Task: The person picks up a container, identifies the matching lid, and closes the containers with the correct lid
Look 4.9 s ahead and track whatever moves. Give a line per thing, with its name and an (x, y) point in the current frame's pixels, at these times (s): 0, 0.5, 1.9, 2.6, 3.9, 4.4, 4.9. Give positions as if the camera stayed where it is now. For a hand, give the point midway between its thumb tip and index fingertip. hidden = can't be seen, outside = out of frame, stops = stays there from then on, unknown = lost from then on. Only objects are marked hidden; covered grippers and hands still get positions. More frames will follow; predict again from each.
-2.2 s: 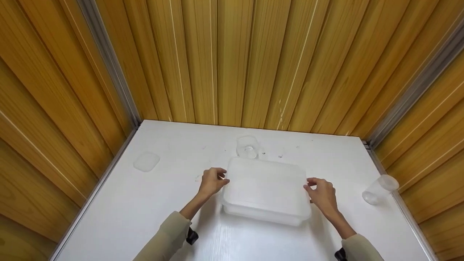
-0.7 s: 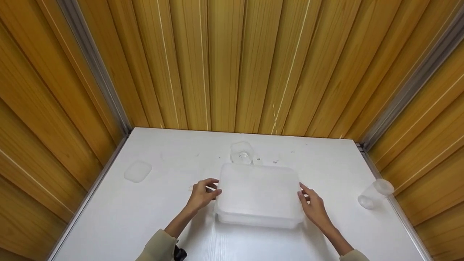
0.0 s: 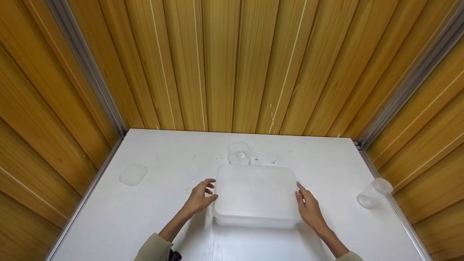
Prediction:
left hand: (220, 191) (234, 187) (238, 184) (241, 195) (244, 185) (220, 182) unknown
right hand: (300, 189) (288, 186) (270, 184) (270, 200) (271, 181) (302, 189) unknown

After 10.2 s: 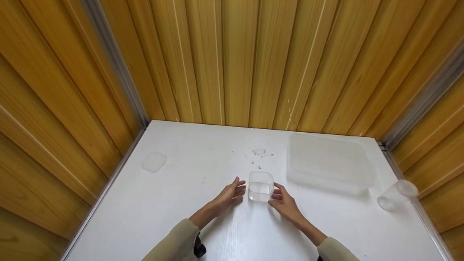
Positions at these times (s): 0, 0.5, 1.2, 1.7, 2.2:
small clear square lid: (154, 162) (154, 162) (158, 166) (167, 167) (188, 139)
left hand: (243, 181) (171, 163) (147, 175) (158, 175) (182, 149)

